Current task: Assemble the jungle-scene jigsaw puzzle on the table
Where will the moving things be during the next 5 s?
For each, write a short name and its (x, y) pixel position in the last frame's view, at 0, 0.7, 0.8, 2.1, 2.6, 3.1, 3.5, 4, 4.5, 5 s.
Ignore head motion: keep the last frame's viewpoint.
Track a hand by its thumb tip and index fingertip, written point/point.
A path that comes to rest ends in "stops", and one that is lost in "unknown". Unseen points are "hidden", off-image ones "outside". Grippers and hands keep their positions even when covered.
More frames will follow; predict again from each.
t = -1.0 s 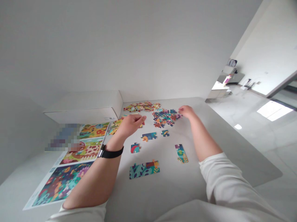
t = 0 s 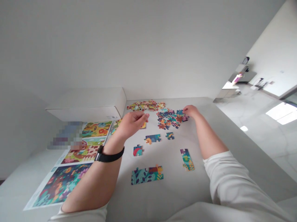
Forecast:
dark teal corner puzzle piece: (181, 112) (172, 121) (170, 125) (183, 131) (181, 133) stops
left hand: (149, 115)/(146, 124) (160, 126)/(158, 123) (160, 127)/(158, 123) (168, 145)/(172, 139) (169, 148)/(171, 141) (167, 150)/(169, 142) (167, 151)/(169, 141) (168, 151)/(170, 140) (158, 130)/(160, 125) (147, 123)/(149, 120)
right hand: (183, 113)/(183, 112) (173, 119)/(176, 117) (171, 122)/(174, 120) (183, 130)/(183, 129) (179, 133)/(181, 133) (179, 134)/(181, 134) (180, 133)/(182, 134) (180, 133)/(182, 134) (189, 119)/(188, 118) (186, 114)/(185, 112)

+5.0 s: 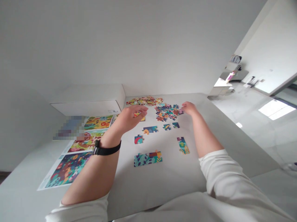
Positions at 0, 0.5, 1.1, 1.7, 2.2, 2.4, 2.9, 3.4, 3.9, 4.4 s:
blue puzzle piece with yellow marks: hidden hidden (174, 100) (160, 112) (157, 117) (157, 117) (164, 114) (173, 122) (172, 124) (167, 125)
left hand: (146, 112)/(148, 111) (143, 115)/(145, 116) (148, 115)/(150, 115) (151, 115)/(150, 114) (153, 118)/(152, 121) (153, 119)/(153, 122) (153, 119)/(154, 118) (155, 122)/(155, 120) (156, 123)/(156, 122) (156, 125)/(157, 124)
right hand: (182, 108)/(181, 106) (177, 110)/(178, 108) (175, 102)/(176, 100) (159, 116)/(160, 111) (159, 116)/(159, 113) (159, 117)/(159, 114) (166, 116)/(166, 113) (172, 123)/(172, 121) (172, 125)/(172, 123) (169, 126)/(168, 124)

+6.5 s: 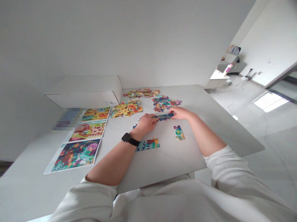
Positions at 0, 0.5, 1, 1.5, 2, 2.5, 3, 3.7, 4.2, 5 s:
left hand: (155, 122)/(160, 119) (156, 122)/(160, 119) (153, 121)/(155, 116) (156, 123)/(159, 118) (157, 123)/(160, 119) (157, 124)/(160, 119) (153, 116)/(156, 112) (144, 102)/(146, 102) (137, 101)/(138, 101) (137, 102)/(138, 102)
right hand: (172, 118)/(169, 115) (172, 118)/(169, 115) (172, 118)/(169, 115) (173, 118)/(170, 114) (173, 118)/(170, 115) (173, 118)/(169, 115) (179, 107)/(177, 106) (177, 102)/(175, 100) (170, 98)/(170, 99) (167, 102)/(168, 99)

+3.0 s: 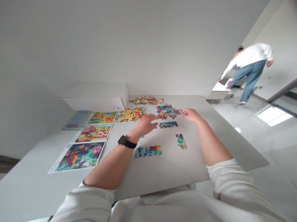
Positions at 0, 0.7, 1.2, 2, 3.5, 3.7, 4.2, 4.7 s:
dark purple puzzle piece: hidden hidden hidden hidden (172, 103) (160, 111) (154, 119) (157, 121)
left hand: (157, 123)/(160, 119) (150, 110)/(151, 110) (143, 108)/(144, 108) (143, 109)/(144, 108) (148, 109)/(148, 108) (147, 111)/(147, 109) (151, 118)/(151, 119) (152, 120)/(152, 121)
right hand: (182, 116)/(180, 115) (180, 111)/(178, 108) (174, 106)/(173, 107) (170, 110)/(171, 108) (169, 104)/(172, 103) (160, 112)/(162, 109) (155, 120)/(155, 118) (157, 122)/(157, 121)

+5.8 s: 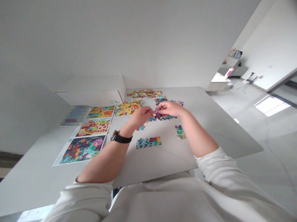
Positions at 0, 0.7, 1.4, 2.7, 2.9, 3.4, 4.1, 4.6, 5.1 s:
dark purple puzzle piece: (158, 113) (177, 117) (179, 123) (179, 125) stops
left hand: (153, 111)/(153, 115) (157, 116)/(157, 116) (179, 148)/(184, 139) (179, 152)/(184, 146) (179, 151)/(184, 146) (179, 152)/(185, 146) (180, 153)/(185, 147) (180, 153)/(185, 146) (173, 135)/(178, 130)
right hand: (157, 113)/(158, 111) (176, 117)/(177, 114) (176, 123)/(178, 120) (179, 125)/(177, 124) (178, 126)/(177, 124) (179, 128)/(177, 124) (179, 129)/(178, 125) (180, 129)/(178, 125) (181, 117)/(182, 116)

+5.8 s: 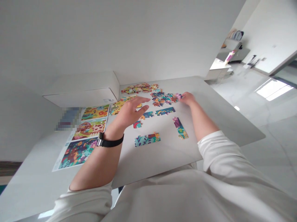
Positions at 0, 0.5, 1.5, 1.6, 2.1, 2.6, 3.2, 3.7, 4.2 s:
pink and purple flower puzzle piece: (179, 97) (172, 91) (155, 111) (154, 112) (154, 112) (157, 110) (171, 105) (175, 114) (175, 115)
left hand: (148, 106)/(150, 101) (146, 104)/(146, 100) (151, 109)/(149, 113) (152, 111)/(149, 114) (152, 108)/(152, 109) (155, 111)/(152, 115) (162, 122)/(164, 124) (176, 144)/(182, 135) (178, 147)/(180, 136)
right hand: (179, 100)/(181, 97) (170, 90)/(175, 89) (155, 110)/(156, 107) (155, 111)/(156, 108) (156, 113)/(156, 110) (158, 111)/(159, 107) (171, 104)/(172, 101) (174, 112)/(174, 110) (174, 114)/(172, 111)

